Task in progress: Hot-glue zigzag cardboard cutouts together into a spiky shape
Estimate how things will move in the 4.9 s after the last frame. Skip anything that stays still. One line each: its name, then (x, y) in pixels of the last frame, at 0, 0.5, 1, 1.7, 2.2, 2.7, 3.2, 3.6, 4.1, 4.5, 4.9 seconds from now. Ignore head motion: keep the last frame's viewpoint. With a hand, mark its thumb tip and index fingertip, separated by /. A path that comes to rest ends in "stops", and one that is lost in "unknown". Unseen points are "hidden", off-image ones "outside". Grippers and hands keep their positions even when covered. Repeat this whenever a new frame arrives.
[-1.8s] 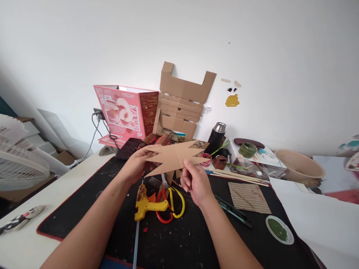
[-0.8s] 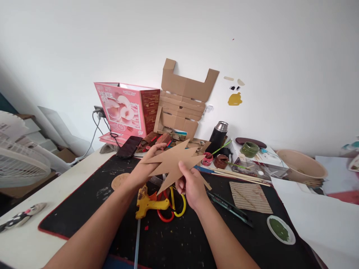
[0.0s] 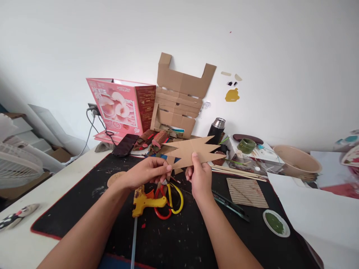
left hand: (175, 167)/(169, 177) (172, 170)/(167, 176) (170, 168)/(165, 174) (170, 163)/(169, 176) (175, 170)/(167, 184) (173, 169)/(167, 183) (173, 168)/(167, 182) (172, 167)/(167, 182) (172, 166)/(168, 181) (172, 167)/(169, 181) (171, 166)/(170, 179)

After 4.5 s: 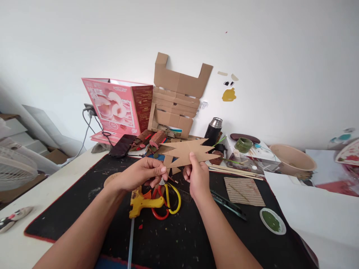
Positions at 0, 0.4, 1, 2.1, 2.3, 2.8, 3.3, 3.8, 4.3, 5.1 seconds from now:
left hand: (169, 167)/(166, 181) (168, 166)/(167, 179) (164, 161)/(163, 175) (170, 164)/(173, 165) (167, 163)/(171, 164) (164, 159)/(165, 155) (169, 163)/(172, 165) (166, 153)/(164, 164) (173, 164)/(166, 177) (168, 164)/(162, 176)

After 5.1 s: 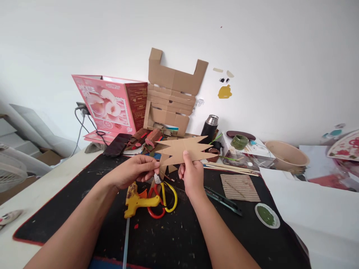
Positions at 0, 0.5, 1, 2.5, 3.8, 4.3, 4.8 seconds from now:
left hand: (163, 162)/(157, 174) (162, 162)/(158, 173) (159, 159)/(156, 168) (161, 156)/(162, 160) (167, 161)/(161, 167) (160, 151)/(158, 163) (167, 158)/(157, 172)

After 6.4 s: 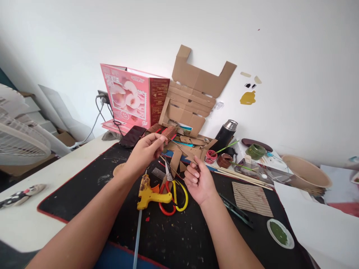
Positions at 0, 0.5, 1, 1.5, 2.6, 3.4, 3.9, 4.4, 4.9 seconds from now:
spiky zigzag cardboard cutout: (188, 153) (173, 163) (176, 162) (174, 165) (173, 167) (174, 166) stops
left hand: (168, 137)/(166, 143) (170, 146)/(167, 147) (177, 158)/(171, 159) (180, 161)/(176, 162) (181, 164)/(177, 164) (184, 160)/(177, 159) stops
right hand: (193, 152)/(195, 168) (174, 163)/(179, 181) (183, 157)/(184, 170) (182, 159)/(185, 170) (181, 161)/(182, 168) (181, 160)/(184, 169) (180, 161)/(180, 167) stops

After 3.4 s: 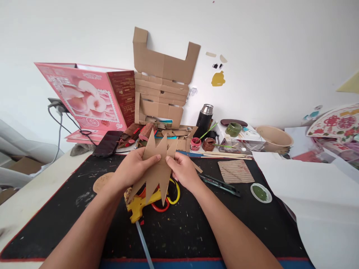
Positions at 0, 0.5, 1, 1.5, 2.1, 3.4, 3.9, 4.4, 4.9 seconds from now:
spiky zigzag cardboard cutout: (158, 164) (158, 164) (160, 164) (158, 162) (156, 163) (158, 158) (160, 158) (158, 157) (160, 154)

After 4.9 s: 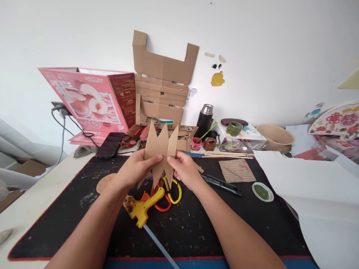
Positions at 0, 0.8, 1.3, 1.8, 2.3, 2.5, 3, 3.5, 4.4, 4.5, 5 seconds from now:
left hand: (166, 156)/(163, 156) (166, 159)/(162, 162) (164, 155)/(158, 157) (162, 157)/(156, 161) (161, 157)/(156, 161) (161, 157)/(155, 161) (161, 158)/(154, 163) (162, 154)/(154, 160) (162, 161)/(156, 164) (161, 162)/(156, 164) (163, 162)/(157, 167)
right hand: (164, 157)/(167, 160) (164, 161)/(166, 161) (161, 163)/(162, 163) (160, 166)/(158, 165) (159, 165)/(159, 166) (160, 167)/(161, 169) (158, 169)/(159, 169) (160, 165)/(162, 167) (162, 165)/(162, 167) (161, 165)/(162, 168) (161, 166)/(158, 165)

